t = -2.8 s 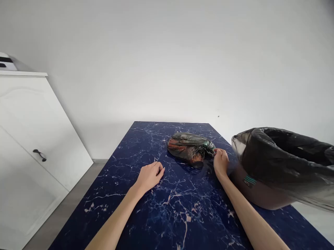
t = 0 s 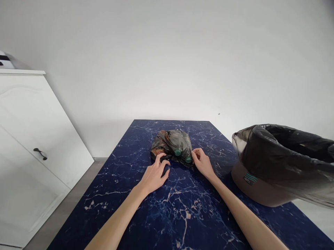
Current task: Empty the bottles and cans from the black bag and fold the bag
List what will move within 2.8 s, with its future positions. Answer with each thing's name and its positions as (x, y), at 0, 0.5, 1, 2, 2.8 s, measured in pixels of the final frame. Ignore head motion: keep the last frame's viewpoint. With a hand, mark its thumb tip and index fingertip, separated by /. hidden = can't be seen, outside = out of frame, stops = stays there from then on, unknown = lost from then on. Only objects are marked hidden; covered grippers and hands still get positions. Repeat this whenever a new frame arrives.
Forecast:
black plastic bag: (172, 146) (171, 146) (170, 146) (166, 152) (167, 154)
left hand: (168, 169)/(169, 166) (169, 169)/(171, 162) (166, 168)/(166, 164) (164, 165)/(166, 162) (176, 175)/(174, 161)
right hand: (192, 151)/(193, 155) (189, 153)/(190, 153) (186, 156)/(187, 155) (183, 165)/(185, 167) (189, 153)/(187, 147)

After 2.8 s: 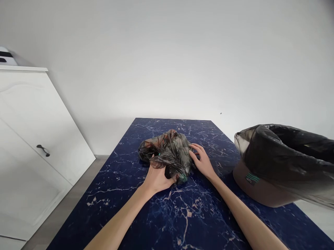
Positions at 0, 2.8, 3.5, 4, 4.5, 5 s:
black plastic bag: (169, 152) (186, 159) (184, 157) (181, 160) (180, 160) (178, 160)
clear water bottle with teal cap: hidden (186, 167) (177, 163) (136, 155) (133, 143) (120, 140)
left hand: (177, 174)/(175, 160) (172, 164)/(173, 164) (171, 163)/(168, 163) (109, 138)/(115, 139) (144, 144)/(128, 136) (130, 143)/(106, 139)

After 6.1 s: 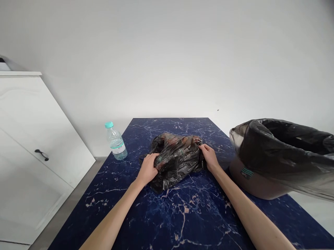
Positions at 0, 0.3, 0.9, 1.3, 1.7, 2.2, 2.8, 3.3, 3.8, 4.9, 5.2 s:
black plastic bag: (176, 159) (175, 158) (175, 159) (175, 158) (175, 159) (175, 159) (176, 159) (180, 159) (181, 165) (176, 185) (177, 181)
clear water bottle with teal cap: (167, 156) (156, 148) (137, 149) (140, 146) (133, 144) (134, 142) stops
left hand: (160, 163)/(162, 157) (145, 146)/(145, 145) (143, 144)/(132, 138) (151, 147)/(138, 138) (144, 143)/(125, 132) (145, 146)/(127, 137) (152, 153)/(154, 149) (150, 152)/(150, 149) (165, 166)/(169, 166) (164, 163)/(166, 156) (163, 166)/(165, 160)
right hand: (198, 146)/(202, 151) (211, 140)/(211, 147) (211, 141)/(212, 148) (211, 141)/(212, 148) (210, 141)/(212, 148) (209, 142)/(212, 148) (209, 142)/(212, 148) (216, 143)/(218, 149) (180, 158)/(177, 148) (187, 157)/(178, 151) (198, 143)/(196, 140)

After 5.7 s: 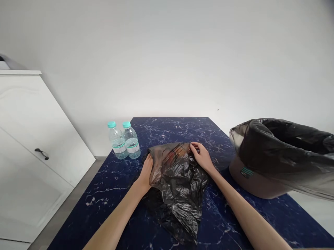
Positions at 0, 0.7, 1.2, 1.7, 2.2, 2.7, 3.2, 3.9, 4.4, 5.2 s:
black plastic bag: (175, 184) (180, 182) (177, 171) (178, 173) (177, 175) (176, 176) (175, 176) (175, 176) (175, 176) (177, 166)
orange soda can: hidden (164, 160) (150, 146) (146, 146) (112, 154) (104, 167) (106, 165) (114, 162) (125, 156) (125, 156)
right hand: (192, 145)/(190, 145) (206, 144)/(205, 146) (212, 142)/(210, 145) (210, 143)/(209, 146) stops

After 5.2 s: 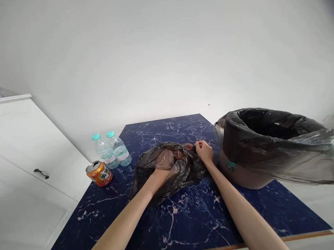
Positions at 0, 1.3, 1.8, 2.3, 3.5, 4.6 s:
black plastic bag: (170, 169) (167, 180) (167, 180) (167, 180) (162, 192) (166, 206)
orange soda can: hidden (112, 175) (117, 169) stops
right hand: (198, 143)/(197, 145) (199, 142)/(198, 145) (199, 142)/(198, 145) (199, 143)/(198, 145) (192, 157)/(194, 150) (199, 208)/(189, 201)

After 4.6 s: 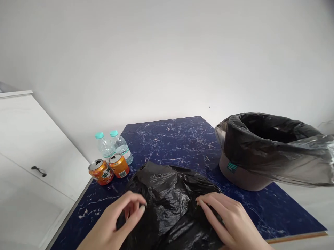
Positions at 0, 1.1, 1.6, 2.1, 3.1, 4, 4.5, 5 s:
black plastic bag: (170, 205) (171, 207) (171, 208) (172, 210) (167, 208) (169, 204) (168, 206) (159, 205)
left hand: (138, 215)/(142, 203) (157, 178)/(159, 182) (127, 195)/(115, 204) unknown
right hand: (202, 207)/(191, 201) (194, 221)/(182, 199) (197, 220)/(186, 199) (197, 220)/(186, 199) (194, 221)/(184, 199) (191, 198)/(186, 177) outside/(184, 213) (206, 224)/(193, 218)

